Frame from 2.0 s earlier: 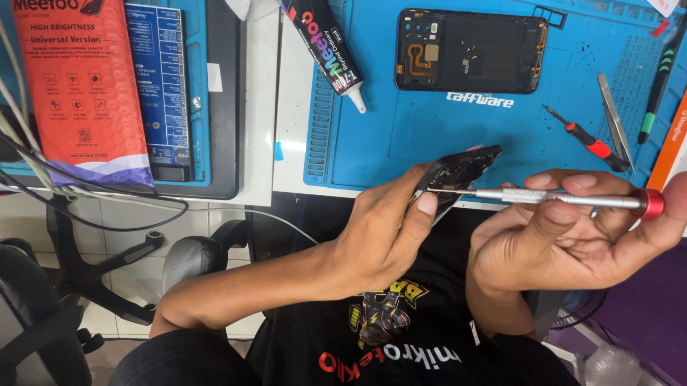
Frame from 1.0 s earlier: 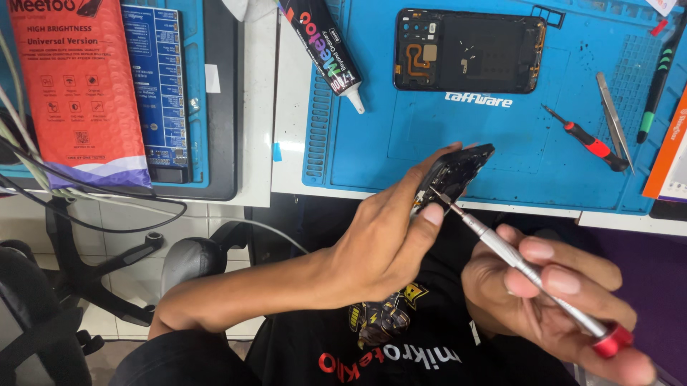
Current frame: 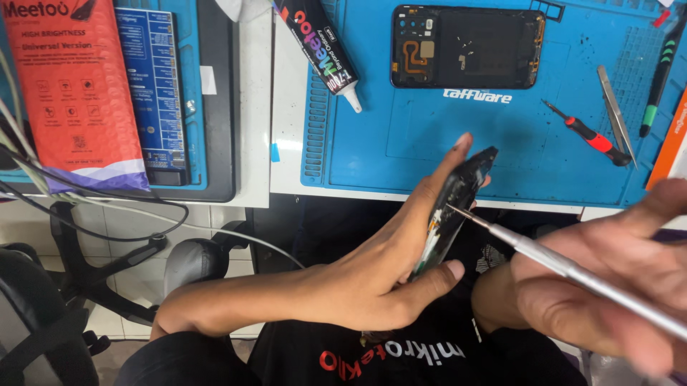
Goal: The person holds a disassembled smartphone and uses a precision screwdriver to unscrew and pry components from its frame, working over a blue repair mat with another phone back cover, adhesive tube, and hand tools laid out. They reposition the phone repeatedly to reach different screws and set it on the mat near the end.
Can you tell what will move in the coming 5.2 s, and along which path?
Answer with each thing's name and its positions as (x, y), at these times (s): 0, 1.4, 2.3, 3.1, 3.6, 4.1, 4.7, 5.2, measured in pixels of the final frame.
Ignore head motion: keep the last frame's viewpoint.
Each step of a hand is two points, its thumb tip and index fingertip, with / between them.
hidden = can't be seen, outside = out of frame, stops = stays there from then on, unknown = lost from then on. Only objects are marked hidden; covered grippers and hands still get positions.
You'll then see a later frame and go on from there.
disassembled smartphone: (451, 212) (461, 243) (475, 235) (450, 229) (470, 248) (470, 256) stops
silver precision screwdriver with red cap: (574, 273) (589, 224) (535, 173) (477, 153) (539, 207) (556, 219) stops
left hand: (455, 270)/(447, 152) (462, 285)/(455, 158) (446, 266)/(446, 213) (453, 265)/(440, 207) (435, 255)/(441, 203) (430, 249)/(438, 224) (430, 249)/(428, 236) (429, 245)/(432, 228)
right hand: (610, 333)/(642, 312) (645, 224)/(632, 212) (498, 211)/(507, 164) (474, 198)/(455, 164) (504, 215)/(518, 186) (503, 225)/(527, 193) (499, 228)/(523, 197) (499, 226)/(519, 191)

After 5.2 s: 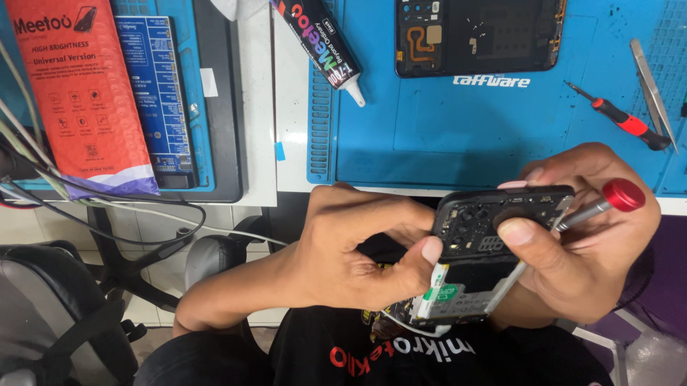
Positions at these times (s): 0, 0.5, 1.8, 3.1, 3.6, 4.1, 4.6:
disassembled smartphone: (481, 253) (473, 248) (424, 156) (394, 130) (409, 144) (429, 158) (428, 158)
silver precision screwdriver with red cap: (582, 214) (569, 207) (518, 143) outside (597, 125) (556, 192) (552, 193)
left hand: (437, 241)/(440, 224) (435, 235)/(427, 228) (380, 118)/(395, 119) (369, 119)/(374, 77) (403, 155)/(386, 97) (424, 178)/(392, 104) (423, 171)/(393, 109)
right hand: (514, 220)/(537, 182) (506, 211)/(525, 176) (497, 133)/(502, 80) outside (620, 117)/outside (567, 181)/outside (552, 182)/outside

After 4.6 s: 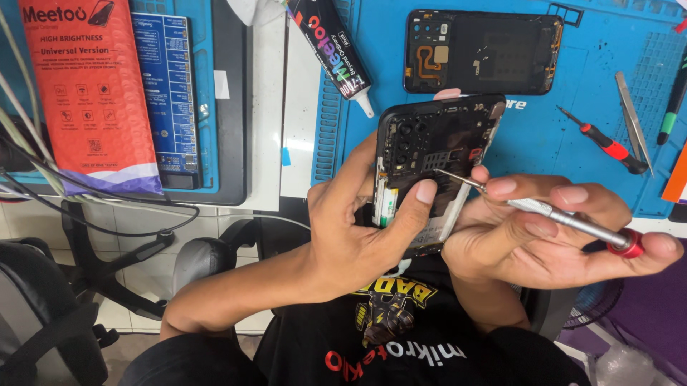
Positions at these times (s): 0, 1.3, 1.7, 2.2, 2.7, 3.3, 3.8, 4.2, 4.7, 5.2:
disassembled smartphone: (432, 172) (432, 172) (433, 172) (427, 162) (422, 160) (412, 154) (404, 148) (415, 163) (410, 160) (409, 159)
silver precision screwdriver with red cap: (542, 210) (543, 218) (540, 217) (533, 240) (541, 232) (500, 225) (492, 187) (503, 190) (610, 58) (573, 45)
left hand: (426, 184)/(401, 122) (430, 189)/(403, 131) (431, 187)/(406, 132) (430, 182)/(409, 147) (427, 175)/(407, 143) (424, 168)/(400, 131) (415, 152)/(396, 118) (421, 164)/(409, 139) (412, 153)/(402, 113) (413, 151)/(404, 113)
right hand: (543, 200)/(668, 238) (568, 231)/(675, 249) (565, 226)/(670, 243) (546, 242)/(680, 304) (543, 212)/outside (495, 264)/(624, 304) (492, 219)/(555, 221) (481, 208)/(541, 202) (636, 69)/outside (600, 35)/(649, 14)

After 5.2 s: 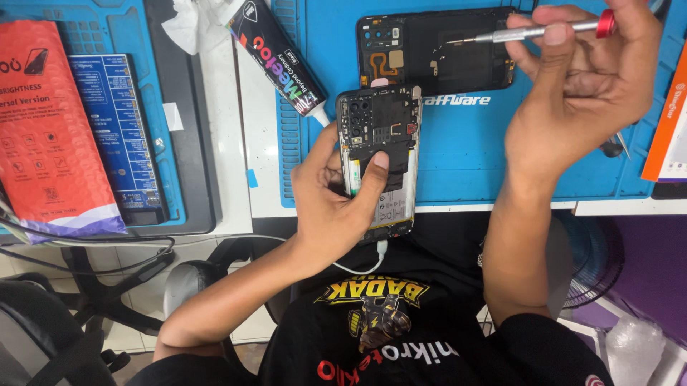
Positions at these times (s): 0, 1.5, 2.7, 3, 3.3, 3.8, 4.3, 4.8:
silver precision screwdriver with red cap: (531, 32) (501, 145) (474, 162) (478, 157) (480, 151) (475, 159) (472, 157) (565, 120)
right hand: (556, 20)/outside (519, 149)/(600, 124) (471, 184)/(526, 171) (476, 168)/(528, 152) (467, 183)/(522, 145) (469, 184)/(517, 151) (471, 167)/(523, 159) (618, 123)/(618, 98)

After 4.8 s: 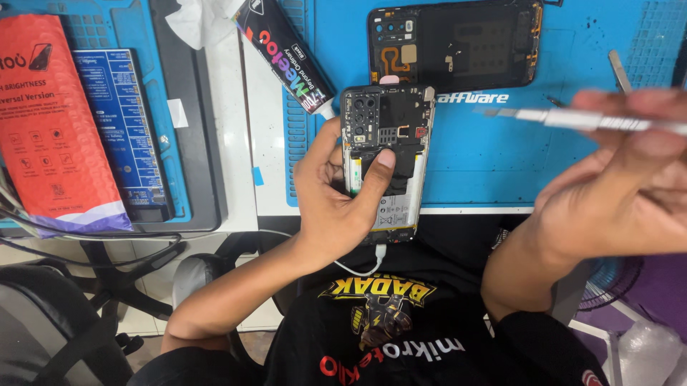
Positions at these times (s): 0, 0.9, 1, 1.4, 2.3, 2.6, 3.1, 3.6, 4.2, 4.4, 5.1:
disassembled smartphone: (386, 163) (389, 162) (388, 159) (400, 153) stops
silver precision screwdriver with red cap: (590, 120) (544, 28) (555, 32) (492, 134) (470, 132) (468, 142) (474, 139) (467, 148) (447, 173) (428, 187) (423, 170)
left hand: (387, 154)/(376, 119) (389, 152)/(379, 113) (393, 151)/(380, 110) (402, 147)/(388, 103) (404, 146)/(385, 96) (403, 146)/(384, 97) (403, 146)/(384, 97) (403, 147)/(385, 98) (405, 151)/(382, 98) stops
right hand: (650, 125)/(652, 97) (567, 12)/outside (582, 22)/outside (532, 126)/(608, 98) (497, 130)/(557, 99) (496, 139)/(561, 113) (506, 137)/(576, 109) (496, 147)/(562, 126) (475, 185)/(537, 176) (432, 215)/(480, 230) (414, 205)/(453, 183)

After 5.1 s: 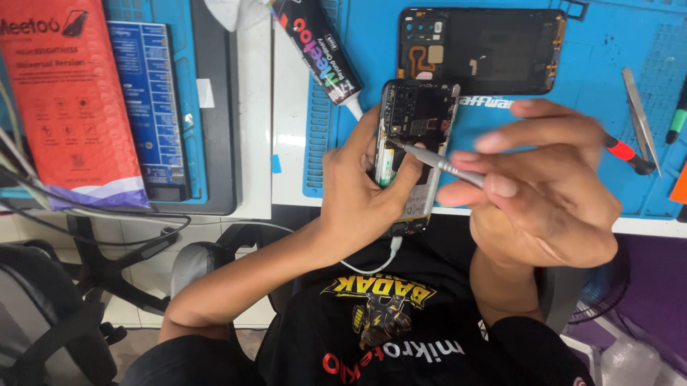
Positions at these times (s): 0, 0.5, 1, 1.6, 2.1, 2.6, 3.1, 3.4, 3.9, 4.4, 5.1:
silver precision screwdriver with red cap: (445, 166) (436, 160) (446, 155) (430, 157) (452, 170) (591, 59) (563, 56) (582, 63) (513, 98) (501, 98) (525, 122)
left hand: (416, 152)/(399, 100) (419, 150)/(401, 101) (419, 148)/(400, 94) (415, 152)/(401, 100) (417, 153)/(404, 105) (403, 144)/(400, 133) (405, 143)/(401, 132) (406, 140)/(403, 126) (422, 152)/(406, 115) (411, 146)/(409, 133) (411, 146)/(410, 141)
right hand: (433, 201)/(477, 180) (444, 168)/(470, 161) (439, 180)/(466, 162) (437, 168)/(457, 152) (474, 176)/(493, 166) (615, 51)/outside (579, 46)/(638, 14) (610, 52)/outside (537, 84)/(593, 23) (522, 83)/(571, 22) (540, 117)/(629, 70)

